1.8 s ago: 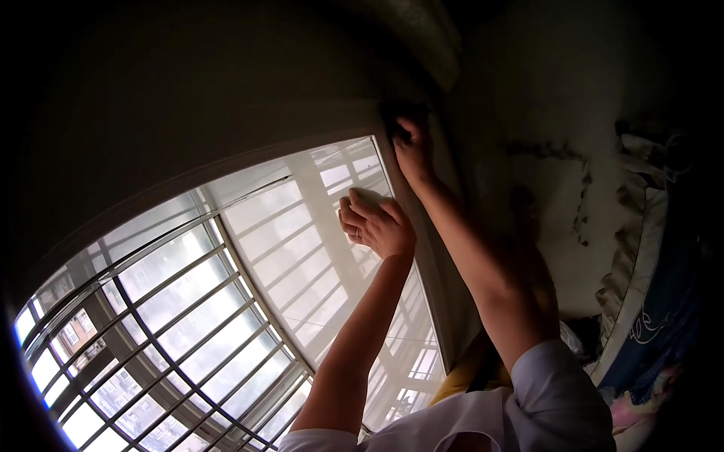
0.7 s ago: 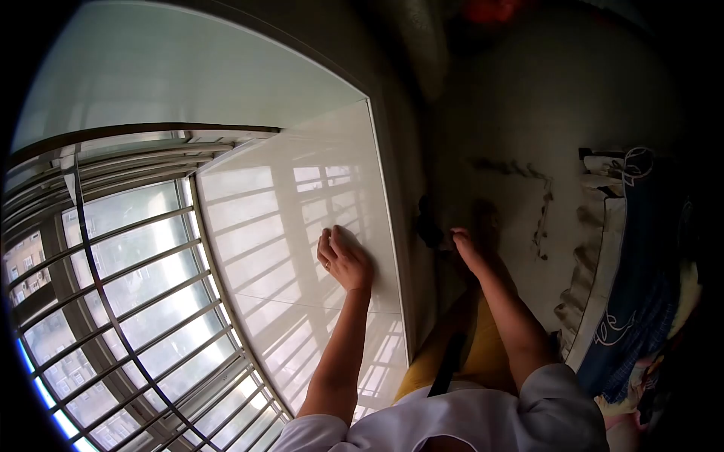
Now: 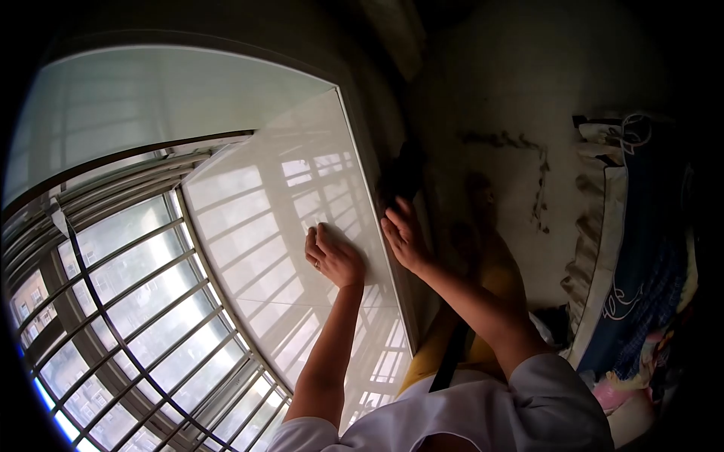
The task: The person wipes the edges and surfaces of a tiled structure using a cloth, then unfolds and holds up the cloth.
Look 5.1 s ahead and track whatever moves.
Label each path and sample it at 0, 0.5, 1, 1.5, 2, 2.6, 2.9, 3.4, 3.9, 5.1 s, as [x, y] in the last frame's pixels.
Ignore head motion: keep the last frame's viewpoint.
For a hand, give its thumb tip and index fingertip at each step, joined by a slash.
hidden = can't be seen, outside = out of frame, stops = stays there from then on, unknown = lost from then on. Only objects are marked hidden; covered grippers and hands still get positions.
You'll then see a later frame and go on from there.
dark brown cloth: [399, 181] [380, 167] [405, 237] [412, 269] [409, 243] [410, 225] [413, 247] [425, 302] [433, 346] [432, 338]
left hand: [334, 242]/[319, 225] [334, 244]/[318, 225] [336, 244]/[320, 224] [335, 239]/[322, 225] [335, 239]/[322, 226] [336, 240]/[322, 226] [334, 239]/[320, 225] [335, 236]/[319, 223] [334, 235]/[319, 223] [322, 220]/[309, 214]
right hand: [384, 214]/[383, 208] [374, 213]/[374, 199] [385, 260]/[388, 253] [399, 323]/[396, 311] [403, 303]/[401, 293] [395, 264]/[395, 255] [403, 305]/[403, 297] [405, 322]/[406, 303] [419, 389]/[419, 378] [424, 363]/[422, 358]

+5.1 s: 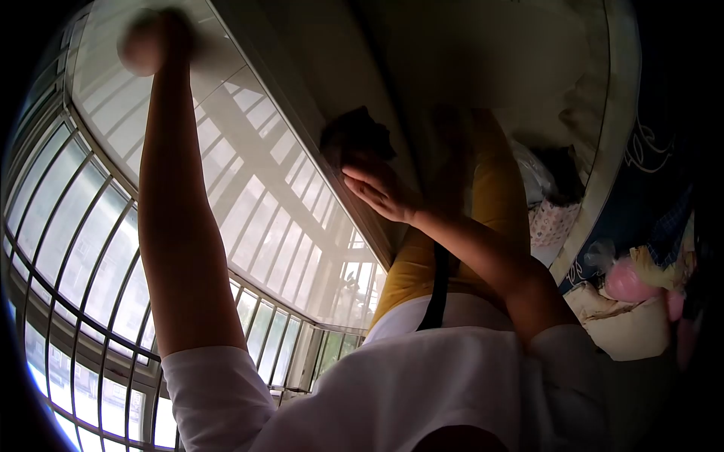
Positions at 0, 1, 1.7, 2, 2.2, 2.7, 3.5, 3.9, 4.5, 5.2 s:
dark brown cloth: [354, 138] [374, 154] [391, 213] [364, 154] [340, 116] [368, 167] outside outside hidden hidden
left hand: [150, 21]/[142, 26] [148, 21]/[147, 26] [145, 22]/[141, 25] [142, 22]/[139, 28] [142, 25]/[137, 31] [153, 23]/[143, 29] [155, 26]/[139, 24] [153, 23]/[137, 21] outside unknown
right hand: [349, 187]/[343, 176] [364, 197]/[371, 192] [374, 247]/[377, 245] [343, 197]/[349, 195] [327, 175]/[336, 171] [341, 196]/[349, 193] outside [586, 3]/outside unknown

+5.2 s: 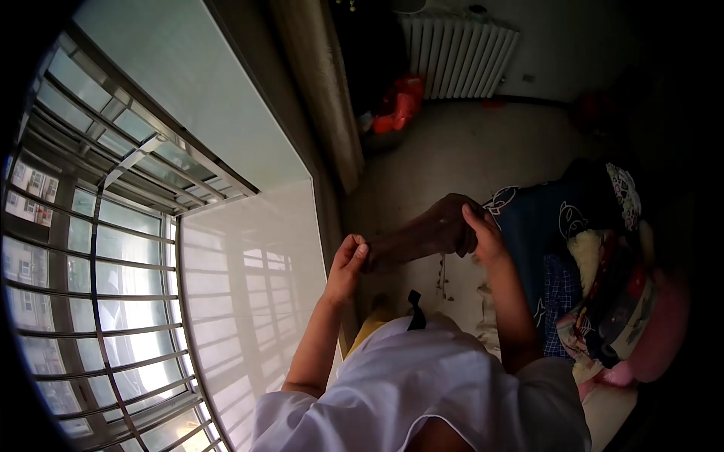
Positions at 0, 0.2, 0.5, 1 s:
dark brown cloth: [424, 234] [407, 226] [415, 202] [388, 175]
left hand: [367, 244]/[366, 247] [356, 227]/[353, 230] [352, 224]/[356, 204] [338, 170]/[337, 156]
right hand: [468, 206]/[451, 202] [449, 187]/[443, 194] [454, 151]/[443, 156] [433, 152]/[430, 128]

